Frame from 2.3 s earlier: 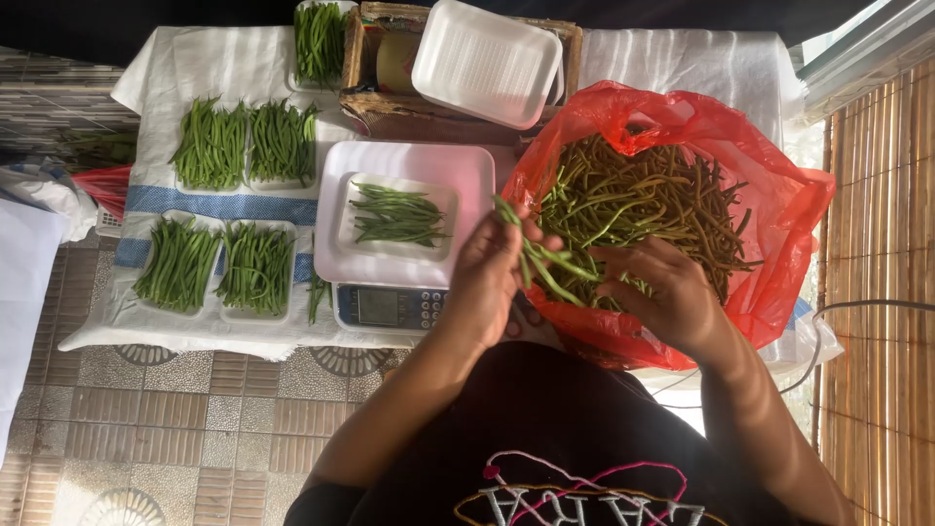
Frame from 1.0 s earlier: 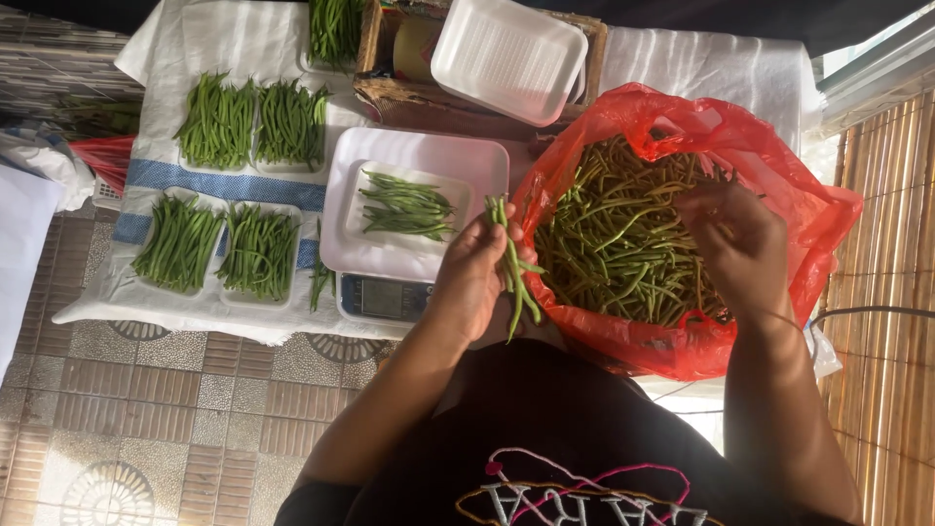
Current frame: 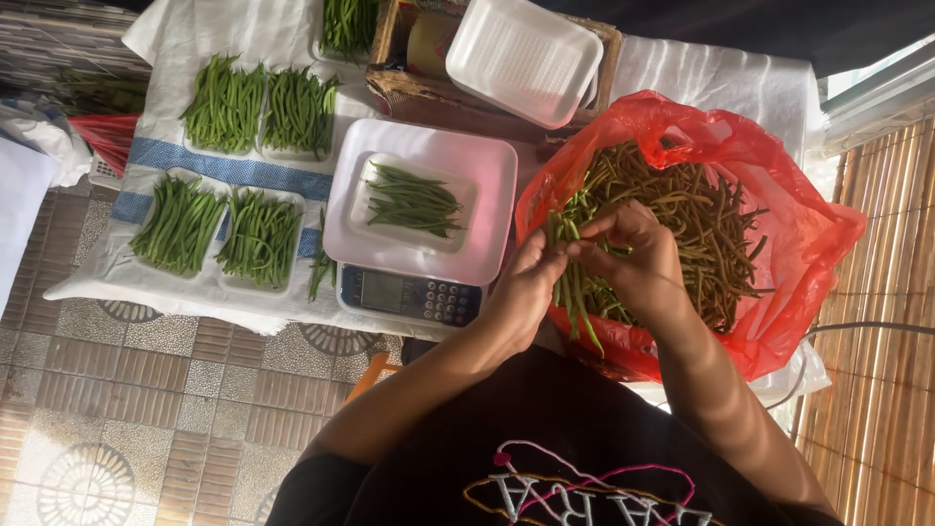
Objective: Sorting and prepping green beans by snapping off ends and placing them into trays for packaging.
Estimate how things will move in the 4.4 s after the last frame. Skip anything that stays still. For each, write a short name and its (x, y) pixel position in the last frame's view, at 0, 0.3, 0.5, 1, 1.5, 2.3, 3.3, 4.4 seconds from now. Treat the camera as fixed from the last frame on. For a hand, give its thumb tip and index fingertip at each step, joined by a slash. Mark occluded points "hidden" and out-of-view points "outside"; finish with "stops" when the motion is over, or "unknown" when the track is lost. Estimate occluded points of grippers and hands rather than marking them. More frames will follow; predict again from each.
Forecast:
bunch of green beans: (571, 278) (536, 273) (533, 270) (558, 273) (551, 270) (525, 271) (568, 284) (613, 255)
left hand: (564, 250)/(575, 232) (529, 235)/(542, 217) (526, 235)/(537, 217) (545, 236)/(556, 222) (527, 234)/(536, 226) (505, 228)/(515, 220) (574, 254)/(591, 236) (617, 271)/(628, 240)
right hand: (571, 248)/(585, 234) (612, 208)/(614, 214) (592, 239)/(597, 241) (622, 267)/(622, 255) (594, 288)/(595, 275) (611, 265)/(619, 257) (593, 223)/(596, 230) (620, 267)/(616, 293)

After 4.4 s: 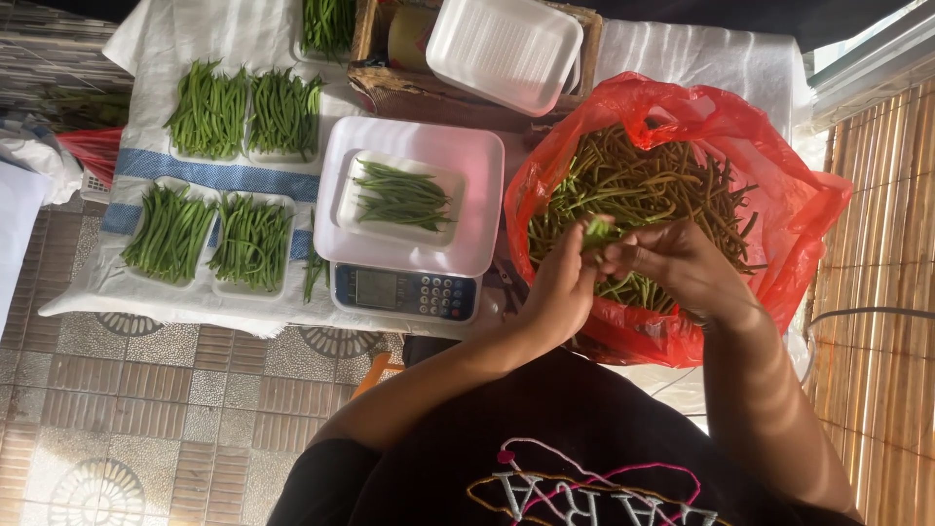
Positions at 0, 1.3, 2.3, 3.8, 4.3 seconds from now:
bunch of green beans: (598, 237) (367, 222) hidden hidden hidden
small bunch of green beans: hidden hidden hidden (522, 241) (485, 247)
left hand: (603, 254)/(612, 222) (349, 247)/(347, 233) (371, 233)/(365, 225) (526, 225)/(539, 213) (481, 225)/(494, 219)
right hand: (604, 248)/(602, 275) (370, 238)/(379, 236) (566, 203)/(565, 186) (572, 260)/(578, 249) (659, 211)/(656, 210)

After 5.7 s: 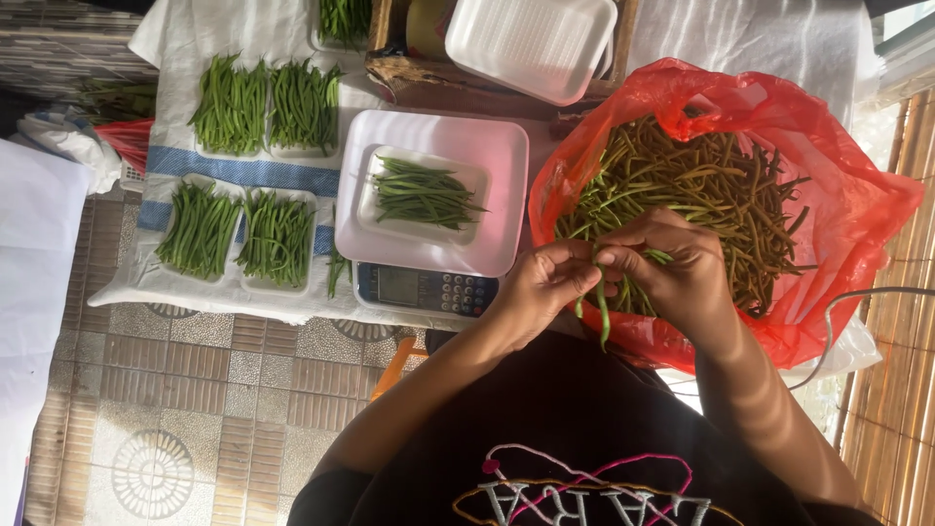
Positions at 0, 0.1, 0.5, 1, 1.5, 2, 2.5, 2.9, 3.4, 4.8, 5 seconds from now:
small bunch of green beans: (599, 297) (592, 282) (567, 259) (587, 281) (581, 253) (560, 262) (393, 220) hidden hidden hidden hidden
left hand: (609, 276)/(613, 256) (595, 261)/(602, 243) (565, 239)/(570, 223) (578, 258)/(590, 250) (562, 237)/(568, 220) (539, 233)/(545, 217) (385, 223)/(386, 219) (394, 223)/(394, 216) (392, 211)/(396, 202) (378, 226)/(368, 220) (412, 234)/(409, 221)
right hand: (592, 255)/(600, 245) (630, 229)/(636, 216) (664, 288)/(666, 267) (702, 251)/(706, 260) (641, 299)/(649, 292) (614, 294)/(607, 287) (636, 286)/(630, 275) (638, 289)/(628, 278) (664, 278)/(660, 268) (764, 251)/(766, 232) (727, 270)/(728, 261)

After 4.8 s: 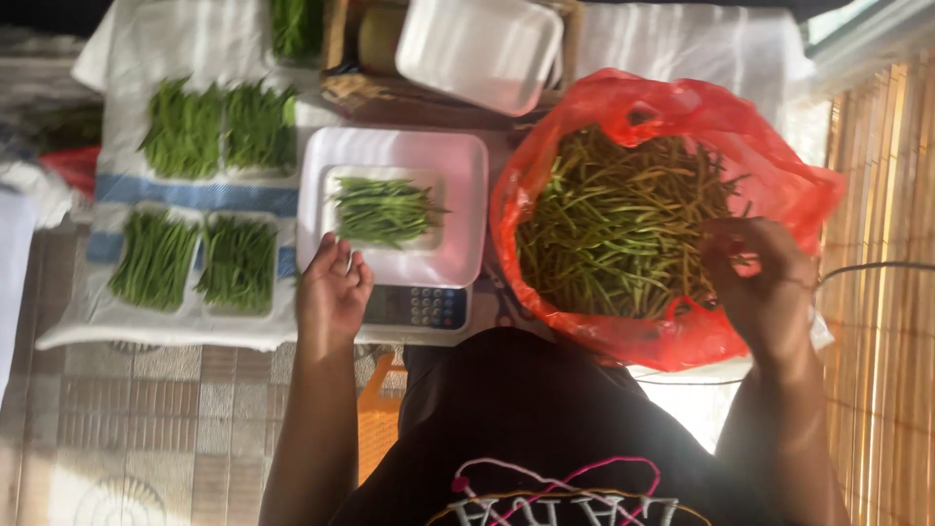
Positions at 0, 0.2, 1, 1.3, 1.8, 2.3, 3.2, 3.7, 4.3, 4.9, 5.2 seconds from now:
small bundle of green beans: hidden hidden hidden hidden (680, 176) (663, 206) (689, 204) (686, 211) (638, 198) (658, 196) (648, 205)
left hand: (339, 243)/(330, 238) (374, 250)/(370, 237) (418, 266)/(416, 251) (430, 270)/(428, 255) (491, 263)/(487, 249) (667, 237)/(650, 225) (602, 229)/(600, 224) (598, 240)/(576, 193) (528, 245)/(525, 232) (272, 280)/(273, 277) (290, 284)/(273, 269)
right hand: (709, 245)/(709, 227) (680, 266)/(680, 257) (590, 277)/(596, 268) (652, 174)/(642, 157) (691, 192)/(686, 172) (651, 226)/(658, 209) (688, 210)/(674, 204) (687, 215)/(675, 211) (630, 217)/(605, 205) (656, 195)/(640, 192) (653, 200)/(622, 193)

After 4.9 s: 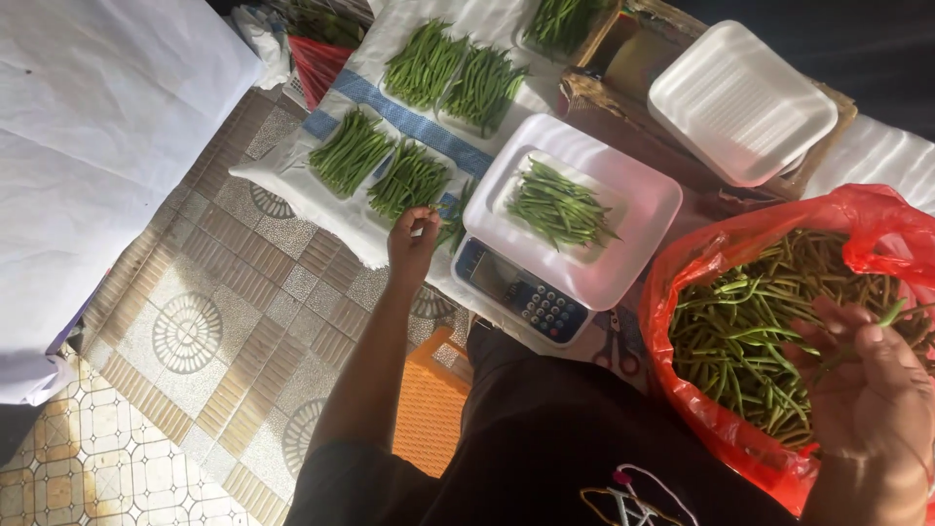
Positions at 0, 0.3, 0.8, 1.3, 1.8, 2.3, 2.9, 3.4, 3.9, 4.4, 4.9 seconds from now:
small bundle of green beans: (869, 333) (854, 335) (831, 339) (797, 358) (728, 339) (735, 340) (784, 378) (755, 374) (730, 366) (754, 348) (721, 344)
left hand: (437, 217)/(437, 215) (438, 227)/(432, 208) (725, 328)/(739, 329) (776, 375)/(778, 362) (731, 341)/(740, 335) (736, 351)/(739, 345) (793, 365)/(801, 349) (754, 351)/(749, 340) (749, 342)/(747, 321) (765, 321)/(764, 301) (722, 312)/(726, 298)
right hand: (867, 331)/(849, 319) (866, 334)/(827, 309) (847, 347)/(797, 312) (816, 358)/(769, 323) (844, 357)/(833, 334) (895, 312)/(895, 310) (786, 360)/(795, 362) (760, 346)/(763, 356) outside (790, 379)/(805, 376) (881, 293)/(882, 283)

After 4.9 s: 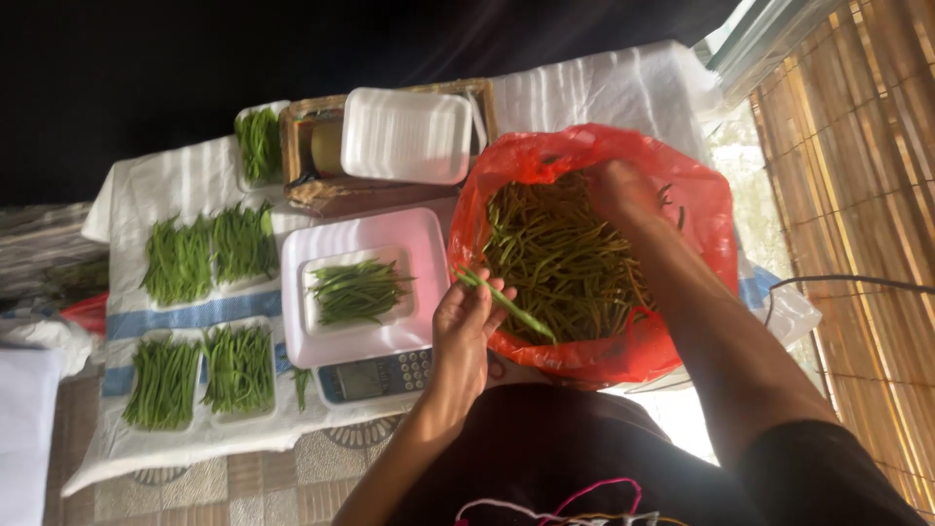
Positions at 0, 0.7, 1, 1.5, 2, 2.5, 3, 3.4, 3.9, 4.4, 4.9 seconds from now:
small bundle of green beans: (507, 305) (518, 296) (511, 282) (501, 299) (488, 317) (493, 316) (499, 312) (521, 295) (522, 289) (527, 296) (534, 303)
single green bean: hidden hidden hidden hidden hidden hidden hidden (579, 193) (570, 234) (582, 221) (567, 225)
left hand: (485, 286)/(487, 271) (508, 279)/(510, 263) (514, 277)/(517, 272) (493, 287)/(499, 272) (474, 302)/(477, 282) (479, 300)/(487, 284) (486, 296)/(491, 277) (514, 278)/(519, 259) (511, 266)/(517, 248) (518, 275)/(524, 258) (524, 283)/(530, 269)
right hand: (587, 182)/(587, 173) (564, 225)/(558, 215) (510, 269)/(506, 265) (536, 215)/(536, 218) (560, 178)/(562, 174) (558, 197)/(566, 189) (561, 224)/(568, 220) (573, 222)/(571, 212) (566, 256)/(569, 246) (580, 245)/(582, 246) (574, 250)/(571, 247)

